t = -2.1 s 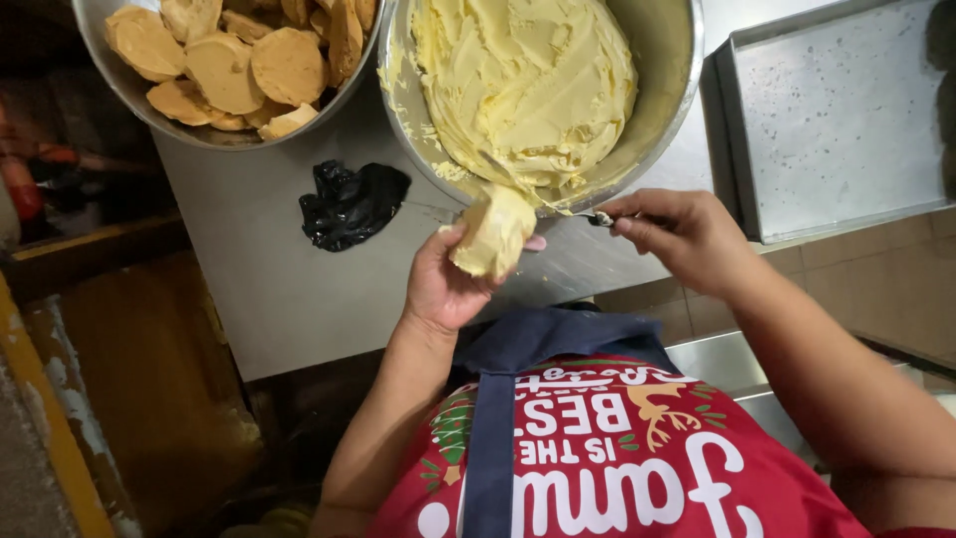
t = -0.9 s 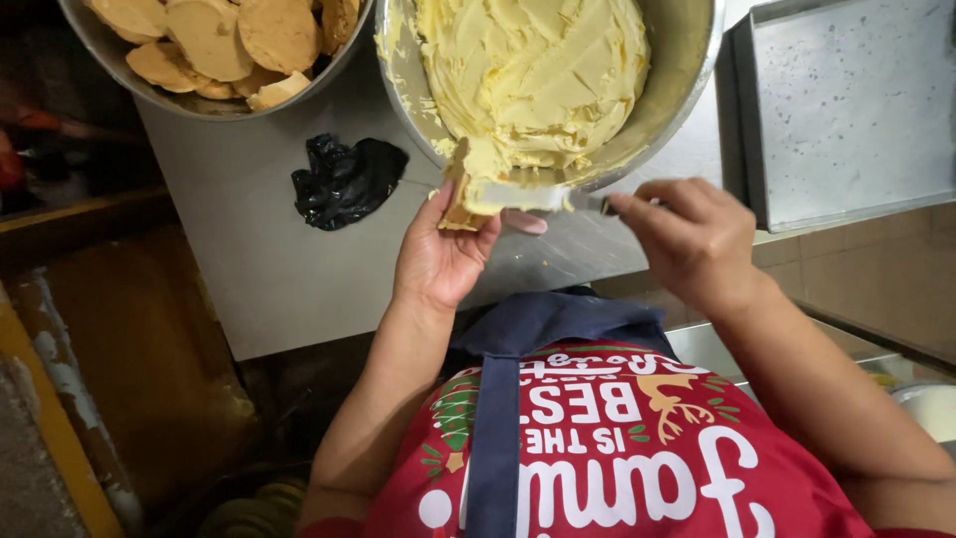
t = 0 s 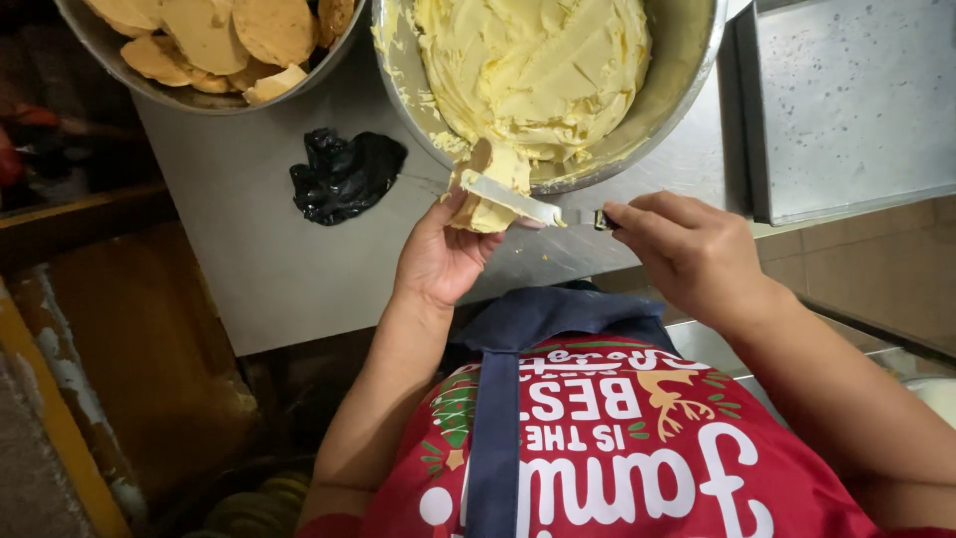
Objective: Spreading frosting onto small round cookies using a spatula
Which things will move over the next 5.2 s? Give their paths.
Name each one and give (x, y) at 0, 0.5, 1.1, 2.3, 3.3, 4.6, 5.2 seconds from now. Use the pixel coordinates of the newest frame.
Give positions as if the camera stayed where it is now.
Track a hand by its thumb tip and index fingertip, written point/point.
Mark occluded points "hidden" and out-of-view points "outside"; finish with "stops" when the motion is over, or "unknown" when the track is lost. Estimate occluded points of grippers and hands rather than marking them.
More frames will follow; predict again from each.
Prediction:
round sandwich cookie: (488, 187) (490, 175) (503, 191) (505, 187) (518, 203) (528, 228) (530, 264)
black-handled metal spatula: (578, 217) (568, 205) (581, 180) (586, 195) (594, 179) (602, 171) (587, 212)
left hand: (462, 183)/(481, 187) (455, 177)/(477, 179) (476, 184)/(499, 188) (480, 185)/(507, 185) (483, 200)/(508, 196) (518, 261)/(496, 175) (508, 276)/(534, 221)
right hand: (619, 227)/(608, 214) (606, 216)/(597, 205) (618, 188)/(610, 174) (619, 203)/(612, 184) (641, 192)/(623, 180) (645, 186)/(631, 170) (624, 205)/(606, 194)

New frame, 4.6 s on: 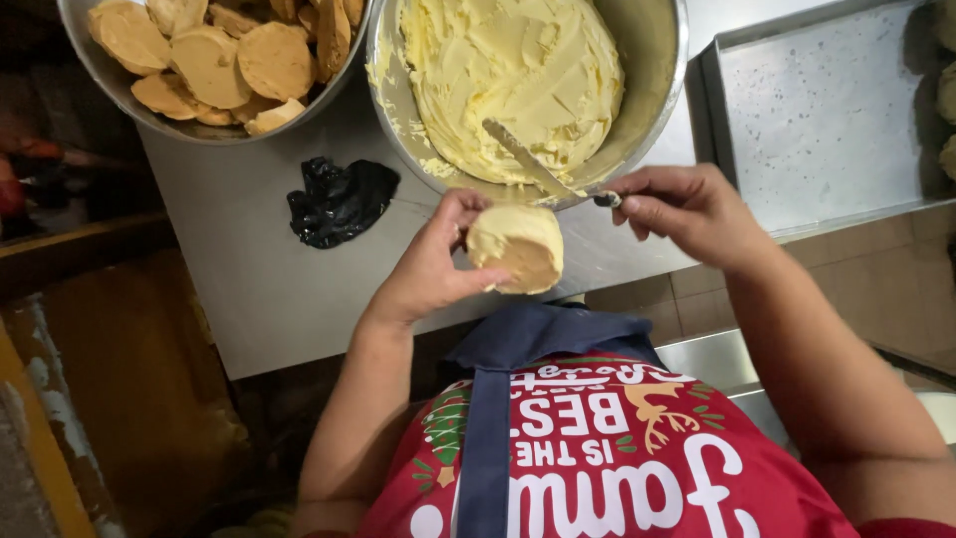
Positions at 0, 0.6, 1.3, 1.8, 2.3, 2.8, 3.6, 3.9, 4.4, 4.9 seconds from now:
round sandwich cookie: (515, 248) (518, 283) (438, 228) (420, 223) (463, 203) (486, 207) (497, 190) (515, 200) (537, 217) (504, 195)
black-handled metal spatula: (584, 194) (570, 232) (606, 146) (557, 156) (548, 235) (574, 263) (585, 255) (616, 203) (629, 190) (625, 187)
left hand: (506, 280)/(484, 199) (497, 295)/(520, 242) (419, 227)/(427, 203) (380, 221)/(398, 209) (399, 194)/(445, 174) (414, 197)/(472, 171) (428, 197)/(461, 167) (449, 208)/(491, 179) (471, 219)/(514, 181) (500, 218)/(484, 169)
right hand: (624, 208)/(610, 194) (604, 226)/(587, 215) (654, 172)/(633, 143) (580, 166)/(575, 163) (603, 245)/(576, 238) (615, 259)/(596, 254) (623, 260)/(604, 251) (668, 215)/(649, 200) (684, 196)/(667, 180) (673, 208)/(664, 190)

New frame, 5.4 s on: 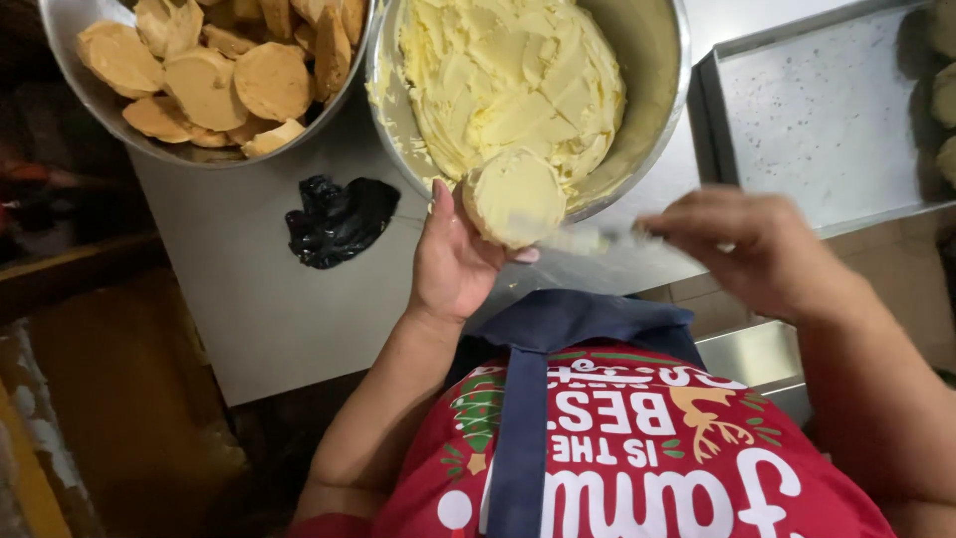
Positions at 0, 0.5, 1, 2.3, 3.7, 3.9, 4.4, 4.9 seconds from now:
round sandwich cookie: (514, 197) (525, 179) (521, 174) (510, 180) (423, 210) (441, 203) (485, 198) (469, 198)
black-handled metal spatula: (609, 238) (634, 178) (625, 246) (586, 226) (550, 171) (556, 206) (540, 220) (572, 232)
left hand: (438, 185)/(503, 165) (466, 169)/(520, 153) (465, 157)/(505, 154) (438, 175)/(503, 157) (346, 203)/(411, 178) (367, 181)/(443, 155) (412, 175)/(468, 150) (391, 180)/(469, 143)
right hand: (666, 246)/(640, 225) (701, 181)/(671, 165) (669, 236)/(644, 230) (642, 233)/(618, 219) (582, 174)/(577, 189) (601, 214)/(588, 195) (584, 234)/(567, 225) (616, 254)/(602, 230)

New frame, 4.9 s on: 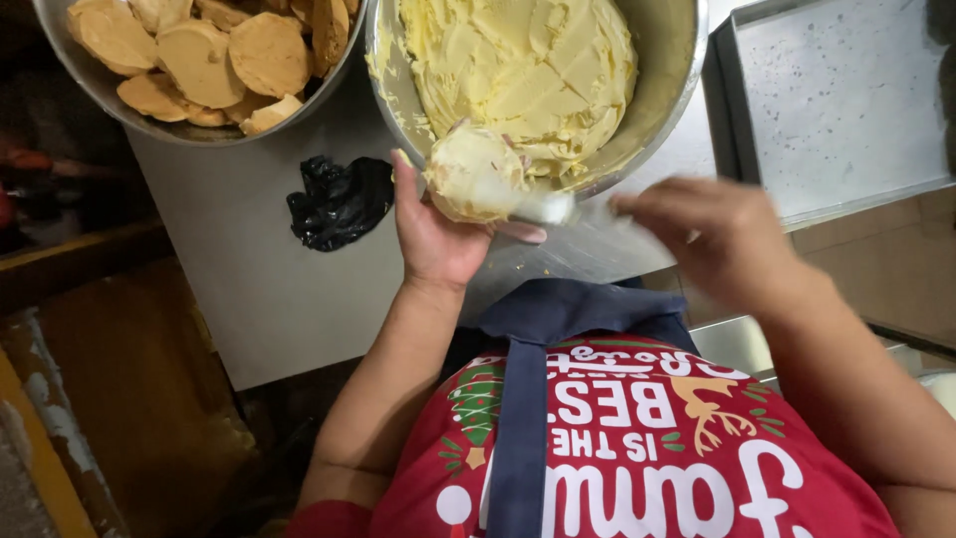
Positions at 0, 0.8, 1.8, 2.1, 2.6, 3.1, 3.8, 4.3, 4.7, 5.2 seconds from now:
round sandwich cookie: (475, 175) (481, 174) (481, 171) (479, 146) (484, 154) (773, 160) (933, 3) outside outside outside
black-handled metal spatula: (583, 209) (587, 226) (586, 185) (542, 204) (593, 144) (604, 115) stops
left hand: (394, 157)/(475, 117) (399, 153)/(469, 121) (411, 145)/(482, 130) (411, 143)/(470, 121) (426, 135)/(479, 105) (789, 150)/(797, 101) (885, 89)/(813, 52) (881, 94)/(813, 52) stops
right hand: (629, 232)/(614, 206) (640, 236)/(618, 220) (619, 197)/(605, 173) (572, 226)/(564, 199) (628, 168)/(626, 163) (846, 172)/(844, 127) (930, 20)/outside (905, 12)/outside (919, 20)/outside (928, 6)/outside

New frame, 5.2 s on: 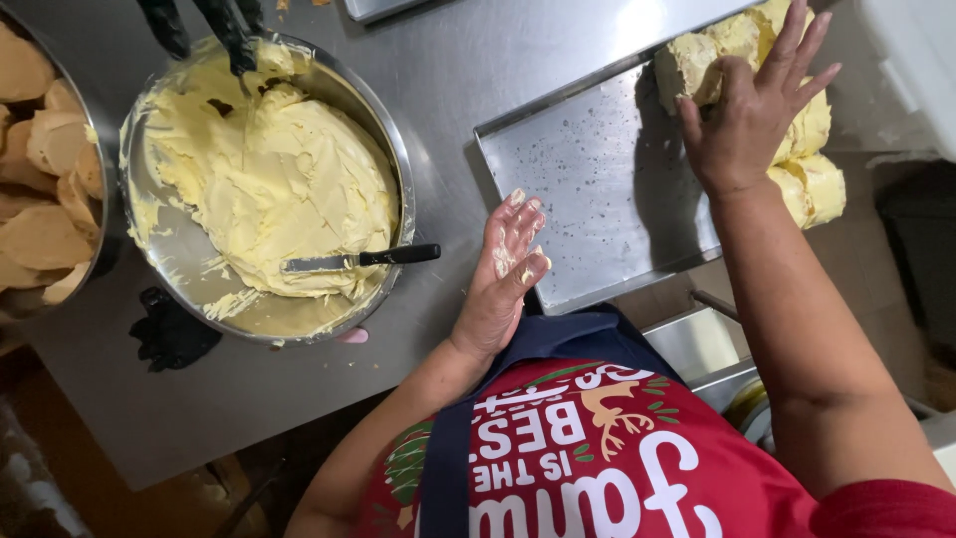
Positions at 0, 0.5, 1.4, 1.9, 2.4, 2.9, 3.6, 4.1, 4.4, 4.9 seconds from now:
black-handled metal spatula: (356, 260) (356, 260) (356, 260) (356, 260) (356, 260) (356, 260) (289, 222) (297, 290) (272, 318) (278, 339)
round sandwich cookie: (42, 238) (42, 238) (42, 238) outside (91, 412) (179, 385) (179, 367) (175, 370) (199, 343) (211, 338)
left hand: (539, 257)/(520, 197) (522, 282)/(522, 224) outside (6, 250)/outside (106, 432)/(29, 424) (159, 413)/(156, 358) (152, 387)/(166, 343) (146, 394)/(164, 342) (138, 359)/(204, 313) (144, 347)/(231, 299)
right hand: (685, 88)/(718, 81) (702, 71)/(737, 42) (340, 287)/(324, 262) (273, 324)/(249, 301) (147, 414)/(113, 405) (314, 320)/(286, 278) (332, 217)/(323, 205) (333, 282)/(338, 274) (335, 313)/(324, 293) (355, 323)/(328, 318)

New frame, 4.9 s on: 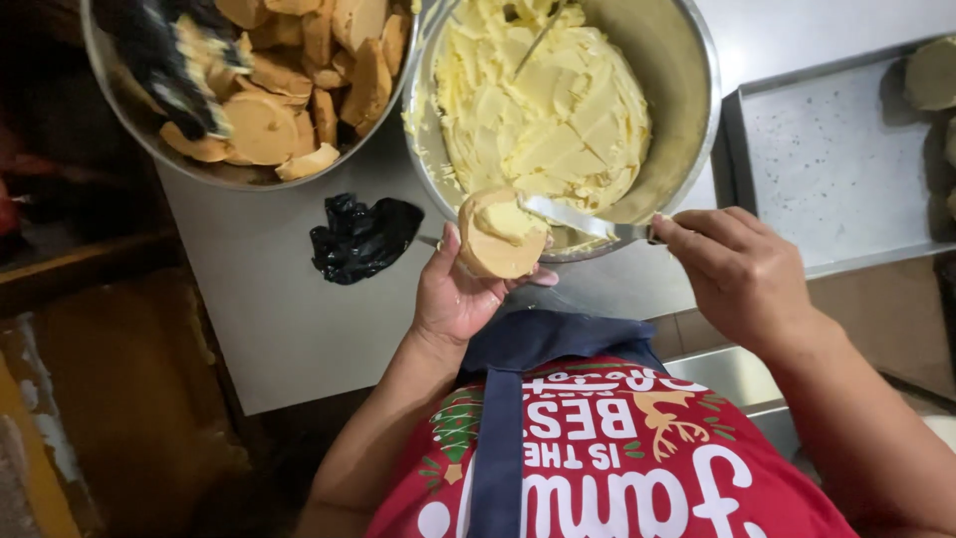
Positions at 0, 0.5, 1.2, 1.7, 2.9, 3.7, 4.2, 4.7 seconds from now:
black-handled metal spatula: (627, 232) (610, 253) (639, 230) (630, 258) (661, 228) (632, 287) (664, 274) (616, 279)
round sandwich cookie: (502, 233) (520, 230) (533, 239) (538, 231) (548, 250) (550, 223) (552, 251) (536, 217)
left hand: (448, 227)/(510, 201) (467, 216)/(514, 193) (482, 233)/(526, 195) (483, 216)/(528, 195) (499, 213)/(561, 214) (492, 215)/(533, 198) (493, 230)/(566, 199) (491, 232)/(512, 175)
right hand: (677, 236)/(654, 226) (662, 261)/(640, 254) (679, 241)/(664, 231) (665, 273)/(649, 244) (707, 239)/(691, 217) (659, 292)/(643, 278) (688, 287)/(669, 290) (650, 295)/(644, 274)

